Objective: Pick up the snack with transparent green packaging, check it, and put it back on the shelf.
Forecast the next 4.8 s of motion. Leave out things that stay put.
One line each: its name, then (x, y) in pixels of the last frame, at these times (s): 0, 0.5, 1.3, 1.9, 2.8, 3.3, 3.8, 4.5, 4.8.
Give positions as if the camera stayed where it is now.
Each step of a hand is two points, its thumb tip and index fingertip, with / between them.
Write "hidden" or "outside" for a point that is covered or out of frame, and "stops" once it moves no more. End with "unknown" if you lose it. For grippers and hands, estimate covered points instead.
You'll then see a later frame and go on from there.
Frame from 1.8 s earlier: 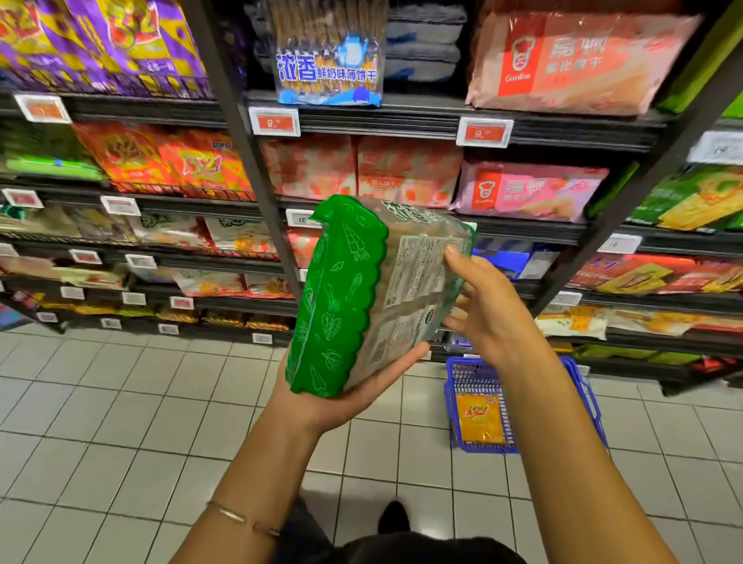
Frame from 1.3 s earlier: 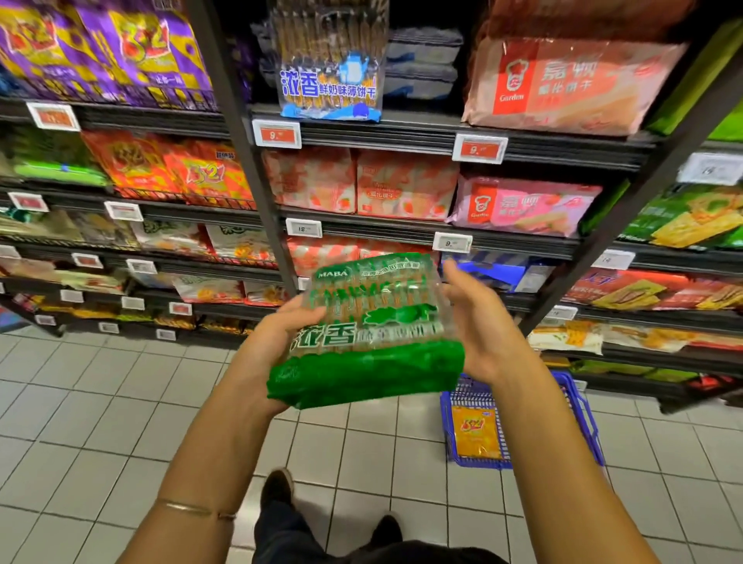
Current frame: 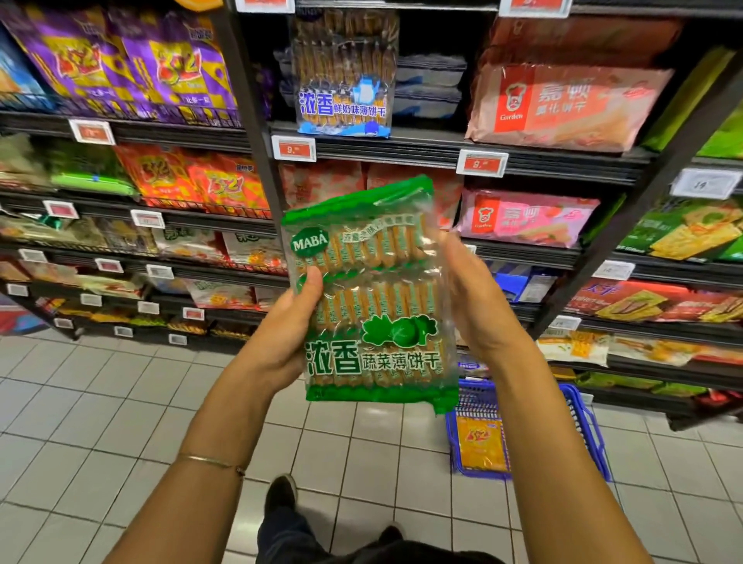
clear and green MABA cracker pack: (371, 297) (364, 312) (352, 296) (357, 308) (382, 339) (447, 354) (389, 346) (390, 326) (387, 284)
right hand: (431, 231)/(406, 226) (429, 239)/(400, 255) (426, 260)/(410, 259) (430, 256)/(416, 253) (419, 309)/(404, 305) unknown

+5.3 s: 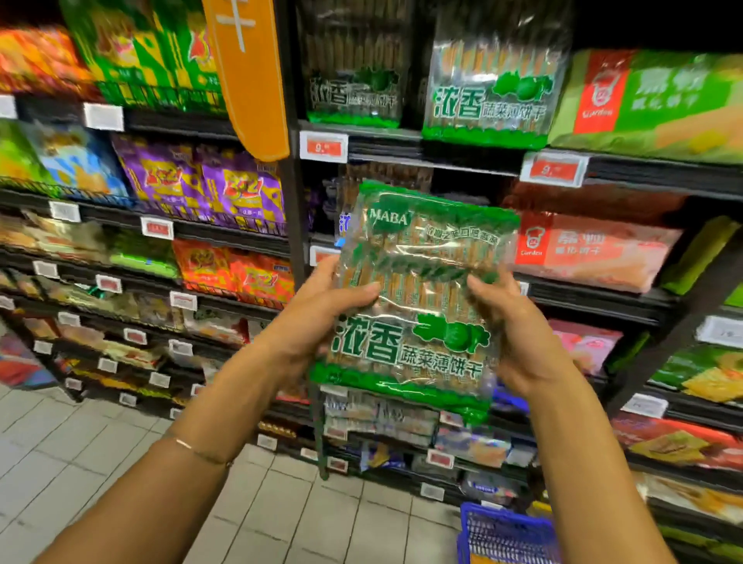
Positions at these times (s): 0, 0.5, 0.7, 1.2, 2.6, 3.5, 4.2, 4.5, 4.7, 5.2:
clear and green MABA cracker pack: (416, 300) (381, 115) (376, 87) (375, 79) (357, 34) (360, 41) (363, 33) (373, 88) (369, 95) (373, 69)
left hand: (381, 290)/(374, 269) (341, 87)/(331, 101) (337, 58)/(327, 67) (334, 54)/(324, 36) (350, 54)/outside (345, 28)/outside (330, 44)/outside (343, 62)/outside (343, 67)/(299, 16) (347, 28)/outside
right hand: (451, 292)/(464, 256) (419, 63)/(426, 86) (415, 32)/(429, 45) (413, 27)/(422, 23) (409, 26)/outside (410, 3)/(423, 1) (408, 38)/(425, 10) (424, 55)/(428, 63) (413, 52)/(428, 53) (405, 27)/(455, 11)

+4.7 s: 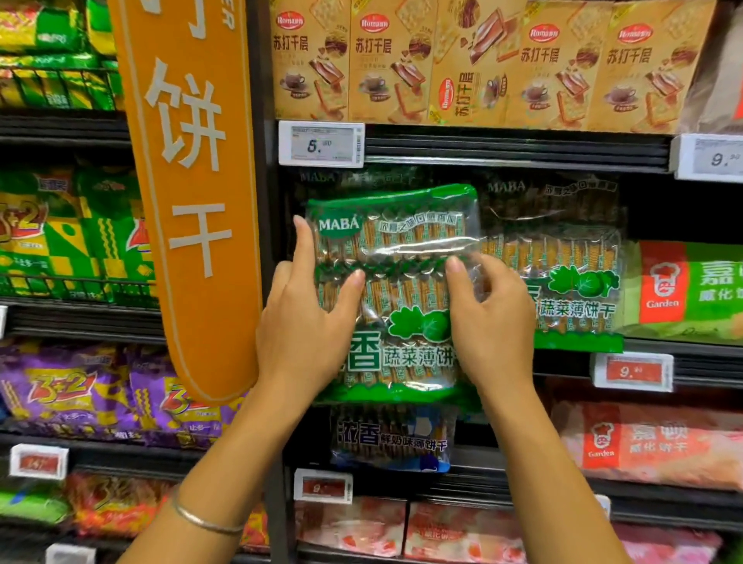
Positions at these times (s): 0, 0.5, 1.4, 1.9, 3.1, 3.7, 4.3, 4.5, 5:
clear and green MABA cracker pack: (395, 297) (395, 263) (403, 263) (405, 252) (369, 252) stops
clear and green MABA cracker pack: (551, 263) (551, 263) (551, 263) (551, 263) (551, 263) (551, 263) (553, 257) (564, 266) (617, 476)
left hand: (361, 269)/(299, 210) (364, 223)/(301, 180) (395, 350)/(317, 209) (396, 324)/(321, 202) (421, 314)/(339, 219) (397, 302)/(338, 225) (513, 296)/(471, 258) (511, 306)/(475, 264) (594, 537)/(484, 443)
right hand: (457, 254)/(464, 246) (442, 225)/(491, 204) (415, 330)/(504, 222) (409, 314)/(495, 216) (428, 291)/(450, 230) (445, 293)/(463, 235) (597, 285)/(614, 258) (611, 300)/(635, 282) (669, 462)/(635, 407)

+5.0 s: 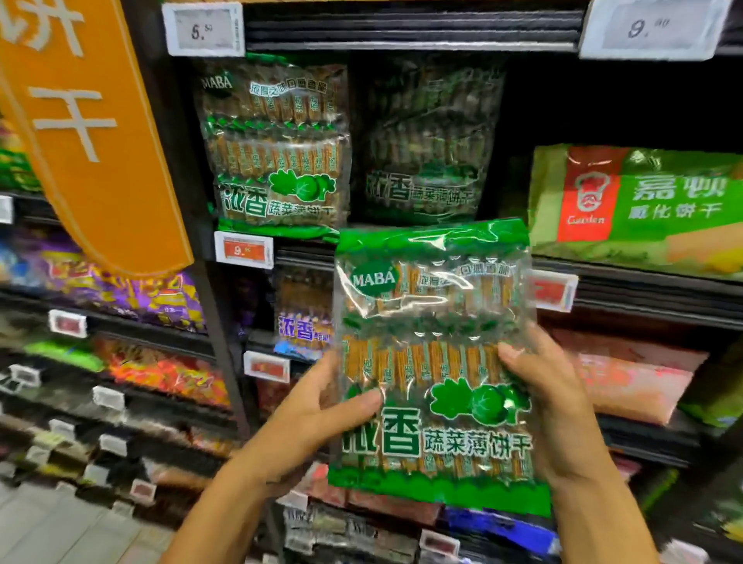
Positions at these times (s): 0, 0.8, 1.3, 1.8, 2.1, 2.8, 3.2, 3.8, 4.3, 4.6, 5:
clear and green MABA cracker pack: (435, 366) outside outside outside outside outside outside outside outside outside outside
left hand: (379, 403)/(361, 337) (159, 484)/(256, 442) outside/(206, 543) outside outside unknown
right hand: (495, 362)/(482, 312) (306, 556)/(323, 454) outside outside outside outside/(407, 535) outside outside outside outside outside

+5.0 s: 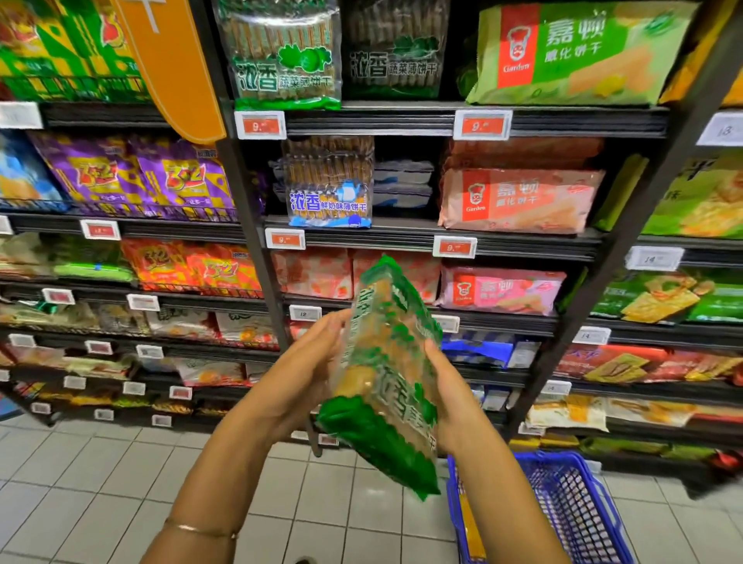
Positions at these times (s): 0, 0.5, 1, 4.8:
clear and green MABA cracker pack: (385, 378) (368, 376) (359, 351) (387, 440)
left hand: (347, 316)/(367, 316) (342, 379)/(352, 367) (332, 359)/(380, 367) (320, 406)/(371, 412)
right hand: (422, 336)/(396, 350) (446, 317)/(430, 319) (446, 333)/(427, 347) (401, 440)/(381, 446)

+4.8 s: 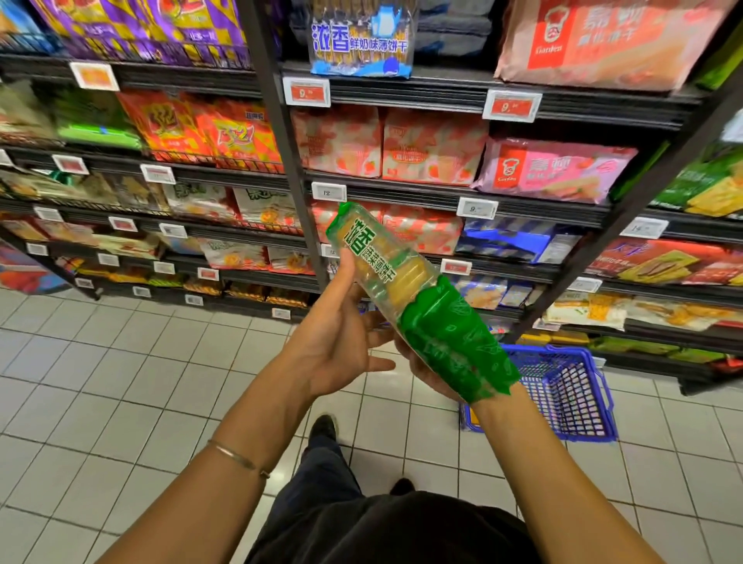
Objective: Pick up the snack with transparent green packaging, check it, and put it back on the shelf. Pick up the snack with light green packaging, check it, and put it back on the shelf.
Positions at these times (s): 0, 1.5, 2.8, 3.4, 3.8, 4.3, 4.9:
clear and green MABA cracker pack: (420, 305) (380, 286) outside outside outside outside outside
left hand: (357, 257)/(406, 277) (345, 283)/(384, 289) outside outside outside outside outside
right hand: (431, 310)/(411, 313) (455, 232)/(434, 243) outside outside outside outside outside

